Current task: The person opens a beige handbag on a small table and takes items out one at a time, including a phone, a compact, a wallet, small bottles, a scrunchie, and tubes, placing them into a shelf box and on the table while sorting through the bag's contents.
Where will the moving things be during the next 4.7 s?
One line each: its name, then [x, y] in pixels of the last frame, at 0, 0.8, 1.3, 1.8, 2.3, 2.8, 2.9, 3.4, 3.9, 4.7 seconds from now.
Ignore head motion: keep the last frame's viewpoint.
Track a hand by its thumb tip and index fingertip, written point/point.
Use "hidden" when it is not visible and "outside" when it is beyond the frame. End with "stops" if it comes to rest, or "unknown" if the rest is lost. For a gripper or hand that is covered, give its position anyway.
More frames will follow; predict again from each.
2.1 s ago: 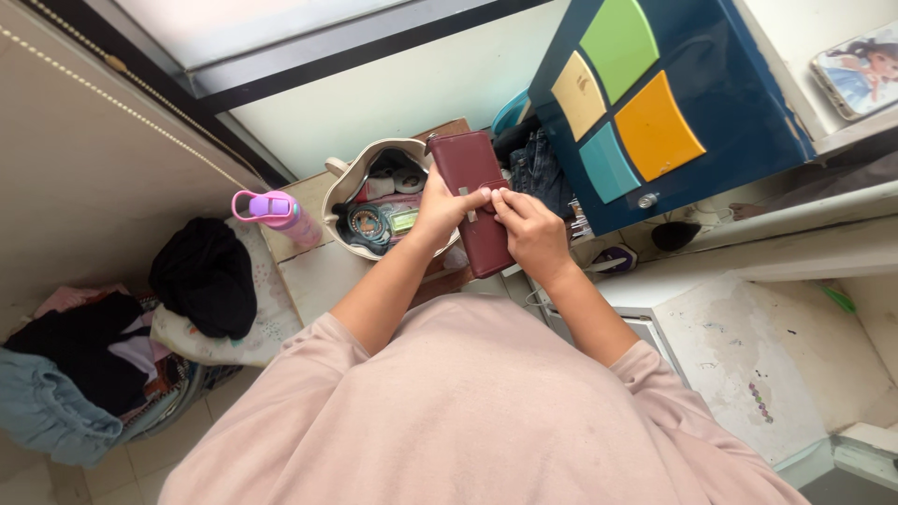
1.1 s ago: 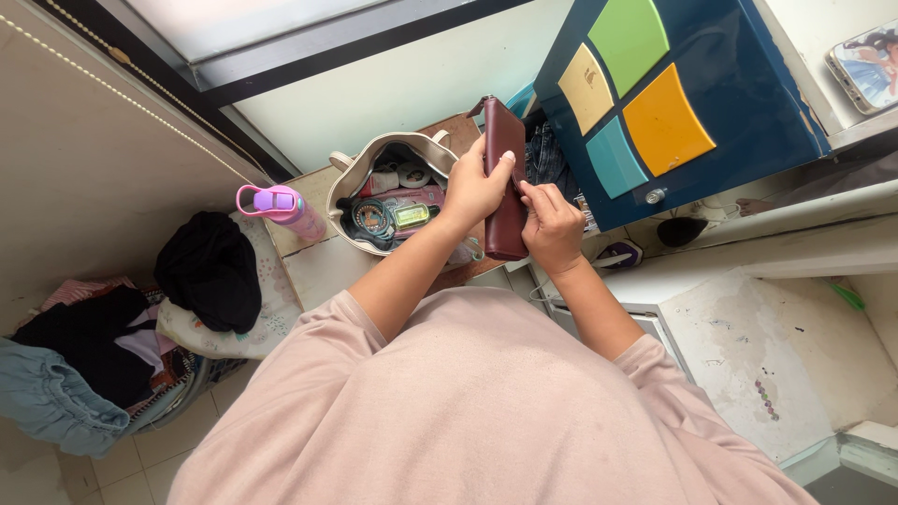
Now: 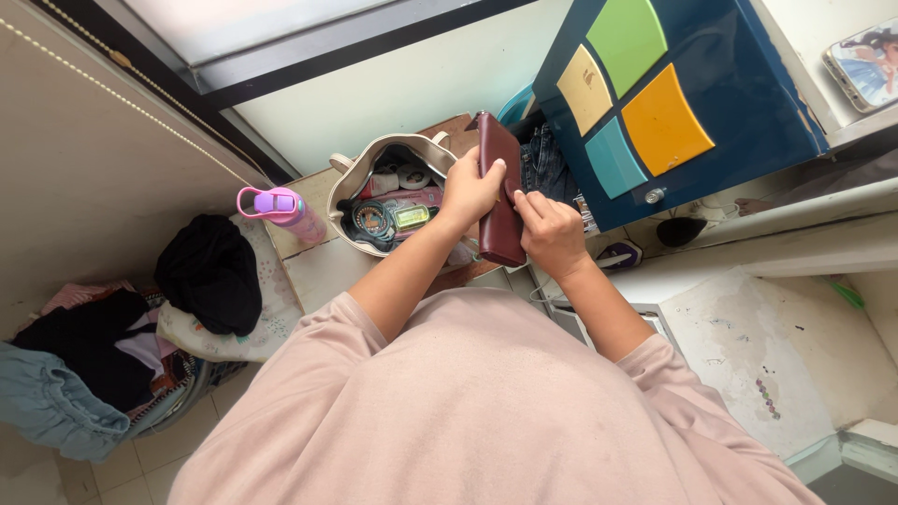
maroon leather wallet: [500, 189] [505, 172] outside outside outside stops
small green bottle with black cap: [413, 217] [413, 217] [413, 217] [413, 217] [413, 217] [413, 217] [413, 217] [387, 239] [389, 224] [630, 268]
left hand: [502, 157]/[496, 147] [508, 168]/[494, 139] [525, 73]/[530, 53] [539, 62]/[544, 45] [521, 86]/[526, 72] [408, 199]/[402, 188] [394, 220]/[386, 207] [371, 249]/[365, 231] [385, 238]/[374, 209] [591, 244]/[597, 261]
right hand: [522, 206]/[516, 191] [518, 191]/[519, 176] outside outside outside [457, 222]/[449, 212] [451, 237]/[439, 229] [427, 243]/[412, 231] [414, 221]/[419, 212] [621, 266]/[629, 242]

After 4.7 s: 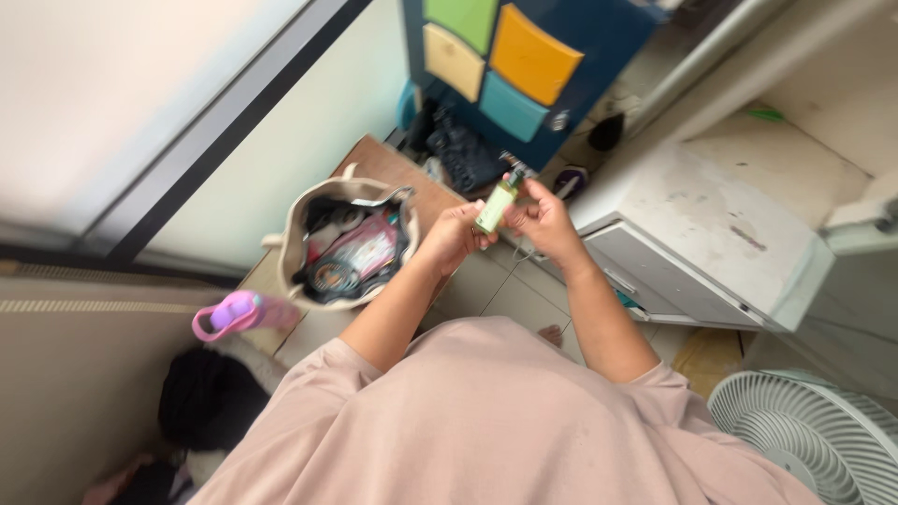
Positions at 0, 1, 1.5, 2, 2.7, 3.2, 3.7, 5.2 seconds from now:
small green bottle with black cap: [498, 205] outside outside outside outside outside hidden hidden
left hand: [481, 201]/[496, 212] [847, 106]/[857, 98] outside outside outside outside outside [299, 299]/[290, 283]
right hand: [506, 206]/[506, 181] outside outside outside outside outside outside [367, 273]/[359, 265]

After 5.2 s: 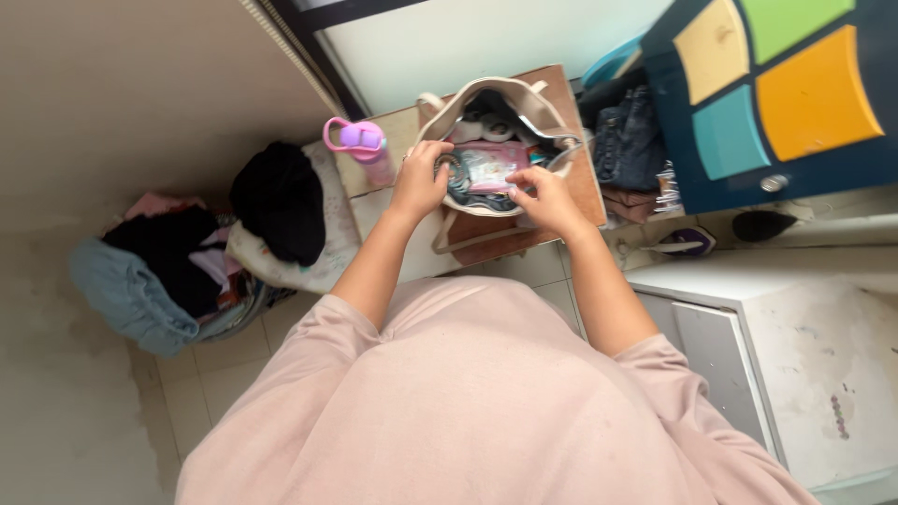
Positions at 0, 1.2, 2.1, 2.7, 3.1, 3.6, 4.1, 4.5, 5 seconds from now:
light blue charging cable: [456, 177] [486, 139] [515, 118] [516, 113] [509, 113] [504, 120] [519, 133] [519, 135] [500, 107]
pink beaded bracelet: hidden [483, 145] hidden hidden hidden [499, 158] [526, 131] [532, 127] [541, 123]
left hand: [445, 166]/[450, 147] [434, 174]/[432, 157] [506, 113]/[512, 113] [507, 115]/[512, 114] [507, 119]/[510, 121] [495, 117]/[501, 121] [513, 144]/[513, 137] [506, 136]/[505, 137] [491, 105]/[494, 94]
right hand: [511, 192]/[510, 179] [506, 145]/[495, 137] [538, 134]/[544, 116] [535, 128]/[543, 111] [511, 139]/[513, 134] [519, 138]/[521, 111] [534, 138]/[532, 110] [547, 119]/[548, 105] [550, 127]/[553, 125]

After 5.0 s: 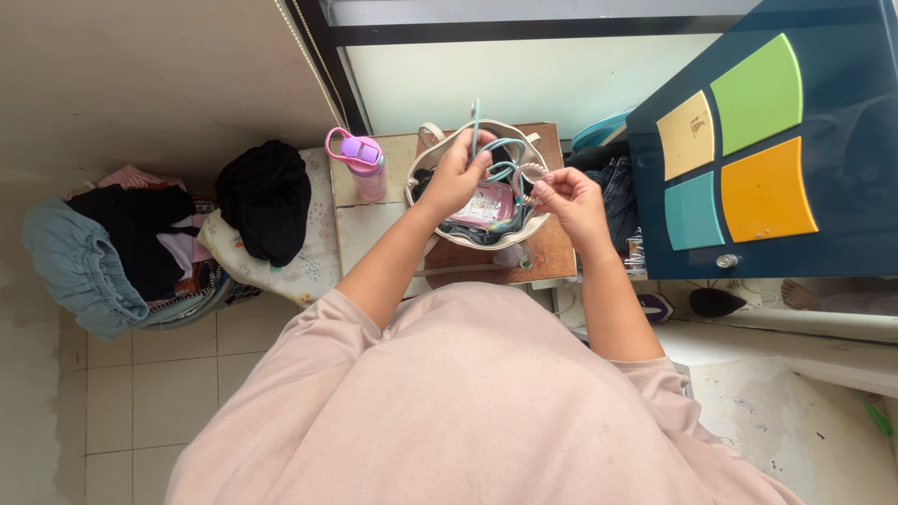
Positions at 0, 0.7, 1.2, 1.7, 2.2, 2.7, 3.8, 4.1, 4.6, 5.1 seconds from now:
light blue charging cable: [497, 159] [526, 194] [499, 185] [485, 181] [475, 185] [455, 180] [482, 180] [487, 176] [493, 184] [498, 160]
pink beaded bracelet: [532, 178] [552, 171] [516, 196] [509, 196] [497, 209] [484, 223] stops
left hand: [488, 155]/[492, 146] [513, 216]/[513, 185] [490, 176]/[487, 170] [480, 179]/[481, 175] [482, 186]/[478, 182] [440, 162]/[441, 139] [465, 149]/[484, 141] [480, 158]/[494, 148] [489, 169]/[502, 157] [480, 150]/[496, 140]
right hand: [539, 184]/[542, 182] [563, 159]/[558, 165] [529, 208]/[526, 196] [522, 210]/[518, 197] [504, 208]/[508, 162] [567, 175]/[574, 166] [521, 174]/[513, 172] [539, 160]/[536, 155] [558, 158]/[553, 156] [517, 180]/[521, 178]

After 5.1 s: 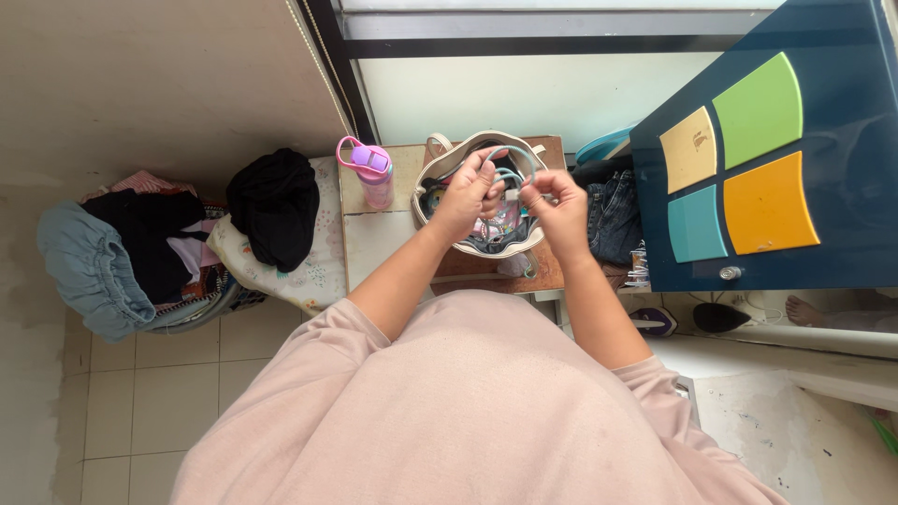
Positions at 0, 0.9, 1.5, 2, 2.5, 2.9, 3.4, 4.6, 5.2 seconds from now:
light blue charging cable: [505, 171] [484, 172] [465, 166] [486, 184] [492, 171] [495, 181] [511, 198] [498, 201] [500, 206]
left hand: [488, 160]/[504, 151] [462, 142]/[485, 133] [436, 124]/[448, 108] [468, 163]/[488, 144] [476, 146]/[488, 133] [490, 165]/[502, 142] [509, 183]/[532, 171] [511, 189]/[506, 186] [502, 193]/[499, 188]
right hand: [523, 191]/[527, 189] [520, 196]/[531, 180] [514, 226]/[512, 235] [547, 164]/[561, 168] [496, 202]/[491, 190] [514, 217]/[522, 212] [517, 204]/[516, 184] [522, 201]/[512, 190] [511, 209]/[503, 205]

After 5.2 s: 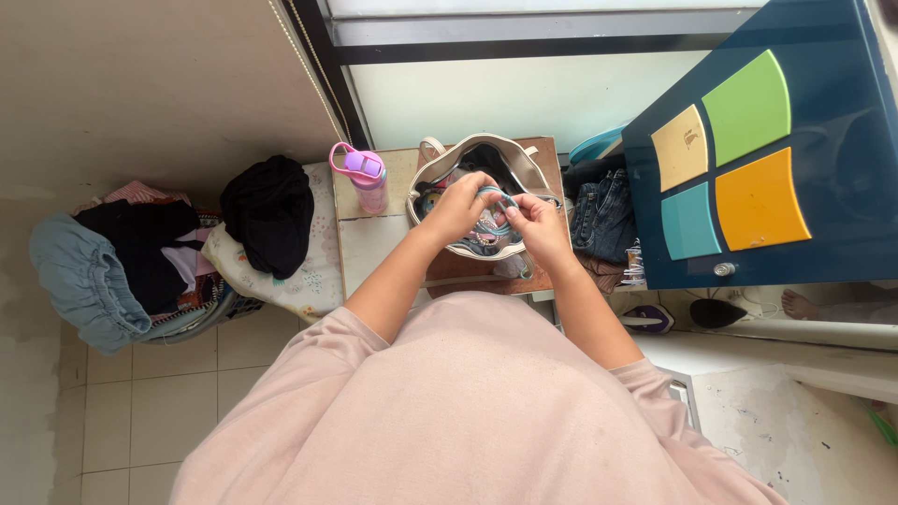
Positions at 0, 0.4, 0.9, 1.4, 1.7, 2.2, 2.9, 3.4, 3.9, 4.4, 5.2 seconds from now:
light blue charging cable: [495, 208] [502, 220] [517, 221] [504, 220] [506, 224] [530, 201] [882, 64] outside outside hidden hidden
left hand: [496, 194]/[493, 189] [493, 200]/[496, 198] [508, 225]/[515, 204] [495, 220]/[510, 193] [507, 215]/[512, 196] [520, 180]/[524, 178] [770, 81]/[777, 53] [842, 24]/[848, 10] [695, 72]/[704, 65] [451, 203]/[452, 190] [394, 221]/[395, 199]
right hand: [506, 210]/[497, 206] [514, 213]/[506, 217] [528, 204]/[523, 206] [516, 214]/[516, 211] [519, 203]/[508, 213] [546, 204]/[544, 187] outside outside outside [506, 242]/[501, 234] [421, 231]/[421, 201]

